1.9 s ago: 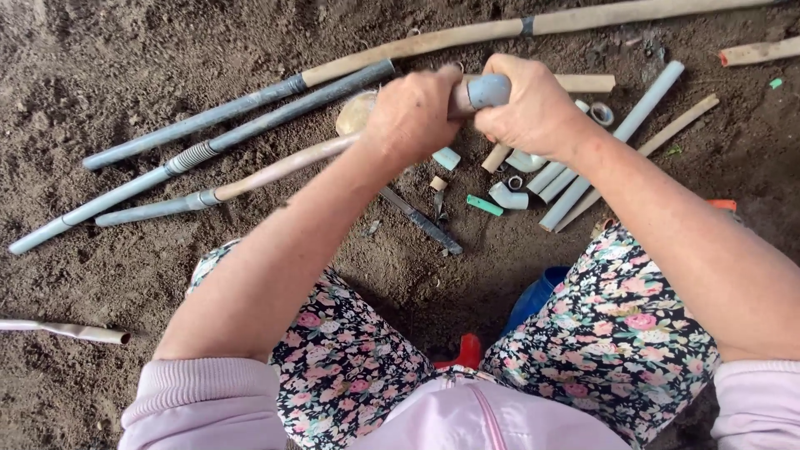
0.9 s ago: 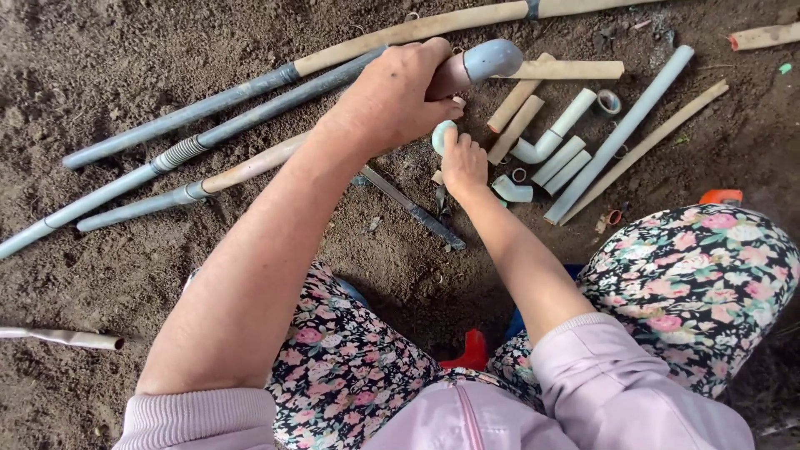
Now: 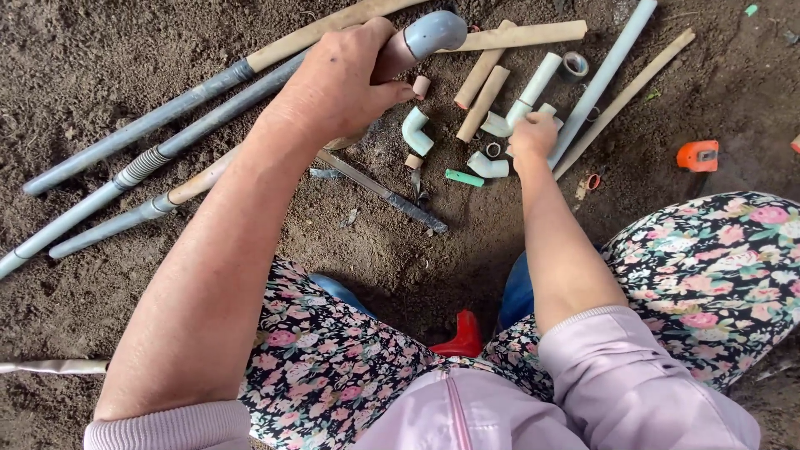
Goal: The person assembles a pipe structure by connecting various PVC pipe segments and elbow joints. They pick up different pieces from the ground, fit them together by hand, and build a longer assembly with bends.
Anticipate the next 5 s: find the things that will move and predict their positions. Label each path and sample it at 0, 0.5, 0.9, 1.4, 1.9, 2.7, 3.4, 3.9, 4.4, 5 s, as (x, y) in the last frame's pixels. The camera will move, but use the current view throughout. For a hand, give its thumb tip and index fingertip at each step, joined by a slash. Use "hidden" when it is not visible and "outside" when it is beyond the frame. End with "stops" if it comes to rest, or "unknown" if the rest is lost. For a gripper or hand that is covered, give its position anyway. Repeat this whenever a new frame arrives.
long tan pipe with blue-grey elbow end: (219, 169) (220, 176) (206, 178) (211, 177) (208, 181) (220, 162) (209, 150) (213, 162) (214, 170) (224, 167)
short grey pipe with elbow joints: (522, 103) (525, 104) (527, 99) (516, 97) (529, 110) outside outside outside outside outside
left hand: (410, 94)/(387, 64) (408, 108)/(395, 70) (404, 97)/(382, 68) (401, 96)/(384, 61) (403, 99)/(386, 64) (375, 69)/(380, 46) (401, 36)/(362, 15) (404, 69)/(412, 24) (416, 90)/(408, 45) (428, 86)/(401, 36)
right hand: (526, 128)/(526, 123) (503, 118)/(518, 120) (508, 112)/(521, 109) (507, 111)/(513, 109) (524, 117)/(527, 122) outside (445, 58)/outside (406, 79)/outside (421, 37)/(429, 52) outside

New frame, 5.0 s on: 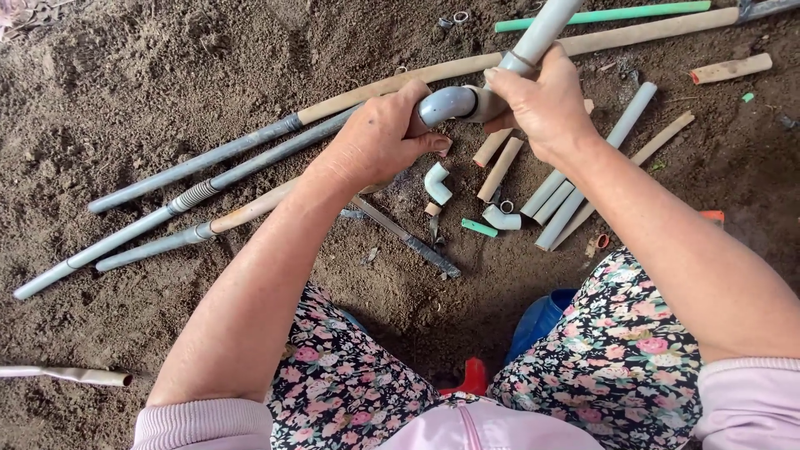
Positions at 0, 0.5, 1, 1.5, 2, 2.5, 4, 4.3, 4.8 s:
long tan pipe with blue-grey elbow end: (272, 200) (276, 203) (290, 195) (279, 198) (284, 199) (294, 197) (275, 205) (278, 197) (273, 198)
short grey pipe with elbow joints: (520, 63) (514, 67) (516, 76) (521, 76) (518, 81) (519, 79) (490, 170) (488, 179) (488, 179)
small grey elbow fitting: (500, 220) (500, 220) (500, 220) (500, 220) (500, 220) (500, 220) hidden (505, 97) (486, 108)
left hand: (449, 146)/(429, 106) (452, 153)/(432, 123) (456, 138)/(455, 92) (444, 152)/(440, 105) (451, 152)/(443, 99) (458, 149)/(461, 99) (451, 152)/(452, 106) (454, 140)/(449, 89) (443, 129)/(437, 77)
right hand: (483, 73)/(511, 56) (477, 76)/(503, 63) (482, 79)/(502, 78) (485, 80)/(496, 83) (503, 63)/(504, 74) (503, 64)/(505, 73) (486, 207)/(488, 182) (504, 123)/(508, 99) (489, 140)/(482, 98)

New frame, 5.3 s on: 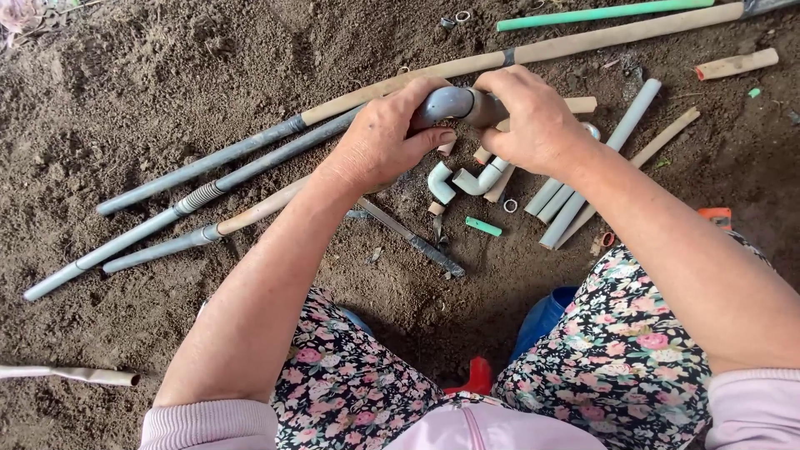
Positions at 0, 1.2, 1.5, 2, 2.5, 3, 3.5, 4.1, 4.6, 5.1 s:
small grey elbow fitting: (486, 109) (486, 111) (489, 108) (503, 91) (496, 104) (500, 84) (495, 99) (493, 105) (491, 220) (508, 216)
left hand: (453, 135)/(446, 86) (453, 133)/(448, 88) (450, 125)/(442, 78) (446, 120)/(437, 74) (454, 135)/(451, 88) (451, 123)/(442, 74) (453, 121)/(444, 75) (456, 131)/(448, 83) (452, 143)/(448, 95) (453, 150)/(443, 104)
right hand: (482, 136)/(477, 94) (471, 135)/(468, 90) (477, 140)/(475, 90) (505, 116)/(524, 83) (479, 114)/(473, 61) (510, 48)/(511, 67) (493, 63)/(488, 88) (489, 78)/(493, 91) (479, 198)/(485, 189) (436, 175)/(444, 164)

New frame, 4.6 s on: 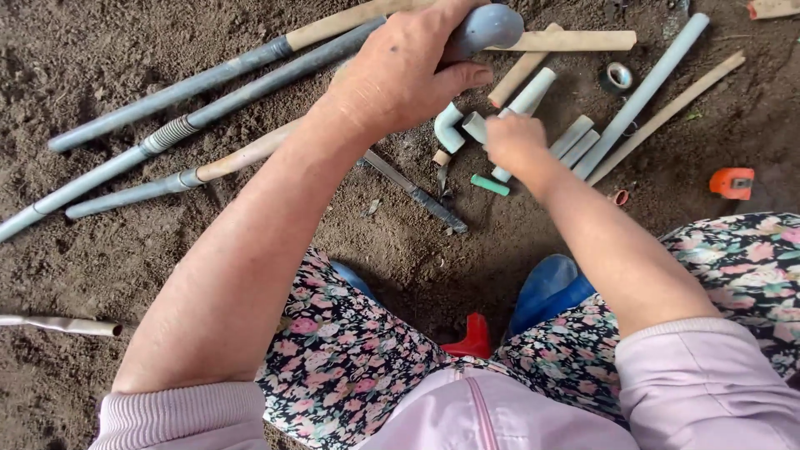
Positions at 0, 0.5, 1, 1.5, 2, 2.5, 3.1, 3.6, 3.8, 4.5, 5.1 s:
long tan pipe with blue-grey elbow end: (265, 145) (273, 142) (276, 135) (277, 155) (275, 140) (274, 141) (275, 139) (283, 134) (287, 134) (298, 136) (318, 142)
short grey pipe with elbow joints: (518, 106) (518, 106) (518, 106) (518, 106) (518, 106) (518, 99) outside outside outside outside outside
small grey elbow fitting: (502, 172) (523, 172) stops
small pale blue elbow fitting: (446, 127) (437, 136) (494, 71) (503, 87) (510, 171) (501, 181) stops
left hand: (484, 78)/(484, 12) (484, 88)/(477, 24) (480, 79)/(472, 19) (482, 115)/(486, 34) (478, 89)/(476, 17) (477, 86)/(474, 15) (495, 51)/(487, 1) (505, 61)/(487, 3) (497, 56)/outside (500, 78)/outside (496, 89)/(491, 34)
right hand: (491, 148)/(497, 137) (444, 119)/(454, 107) (495, 41)/(505, 36) (497, 21)/(522, 18) (510, 126)/(522, 124) (494, 116)/(509, 117) outside outside outside (532, 2)/outside outside

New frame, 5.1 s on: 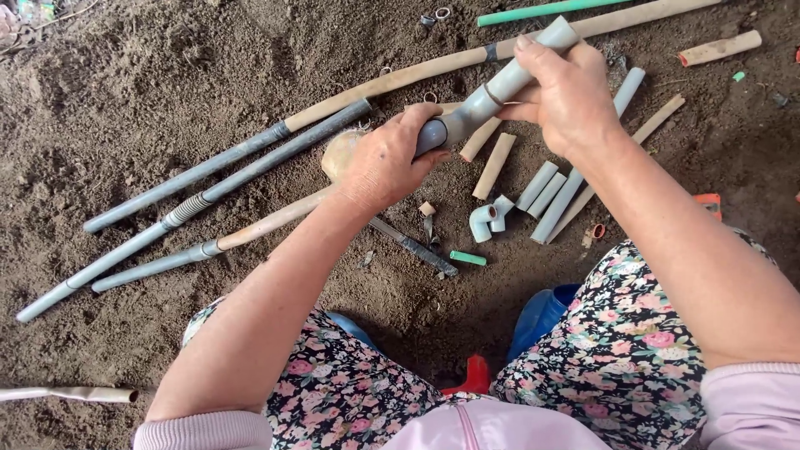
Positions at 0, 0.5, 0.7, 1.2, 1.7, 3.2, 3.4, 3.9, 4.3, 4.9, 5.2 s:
long tan pipe with blue-grey elbow end: (300, 207) (271, 221) (271, 226) (244, 228) (213, 240) (262, 232) (266, 232) (217, 236) (187, 216) (149, 213) (158, 252)
short grey pipe with elbow joints: (498, 90) (523, 85) (517, 96) (500, 108) (460, 132) (482, 168) stops
medium straight tan pipe: (448, 109) (448, 109) (448, 109) (448, 109) (448, 109) (448, 109) (448, 109) (448, 109) (486, 106) (495, 131) (459, 93)
left hand: (445, 152)/(436, 111) (376, 186)/(361, 180) (361, 197)/(348, 198) (314, 197)/(312, 203) (289, 220)/(285, 209) (374, 198)/(369, 200) (378, 203)/(372, 200) (352, 184)/(337, 164) (341, 161)/(331, 136) (296, 166)/(277, 116) (307, 186)/(300, 142)
right hand: (517, 41)/(507, 48) (552, 35)/(539, 47) (530, 52)/(531, 58) (493, 85)/(509, 75) (467, 94)/(485, 90) (413, 193)/(403, 179) (413, 203)/(405, 187) (491, 107)/(501, 76) (505, 103)/(511, 94) (482, 133)/(482, 123) (473, 105)/(468, 101)

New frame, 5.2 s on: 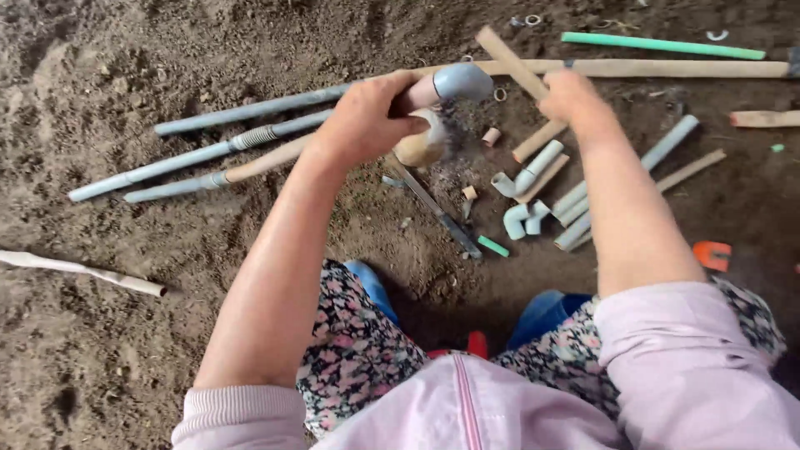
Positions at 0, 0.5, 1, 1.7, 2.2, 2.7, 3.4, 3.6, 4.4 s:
long tan pipe with blue-grey elbow end: (290, 151) (258, 206) (317, 174) (306, 163) (299, 150) (382, 157) (381, 148) (393, 160) (386, 154)
medium straight tan pipe: (540, 90) (614, 62) (574, 104) stops
left hand: (423, 129)/(428, 91) (421, 168)/(418, 139) (440, 173)/(442, 165) (418, 170)/(420, 157) (398, 152)/(396, 135) (390, 172)/(386, 161) (397, 179)/(385, 168) (398, 187)/(396, 173) (380, 179)/(379, 169)
right hand: (552, 104)/(547, 100) (623, 88)/(608, 53) (527, 93)/(522, 72) (486, 165)/(478, 147) (465, 148)/(474, 125) (470, 167)/(468, 138) (465, 155)/(468, 133) (480, 150)/(465, 140) (470, 157)/(464, 145)

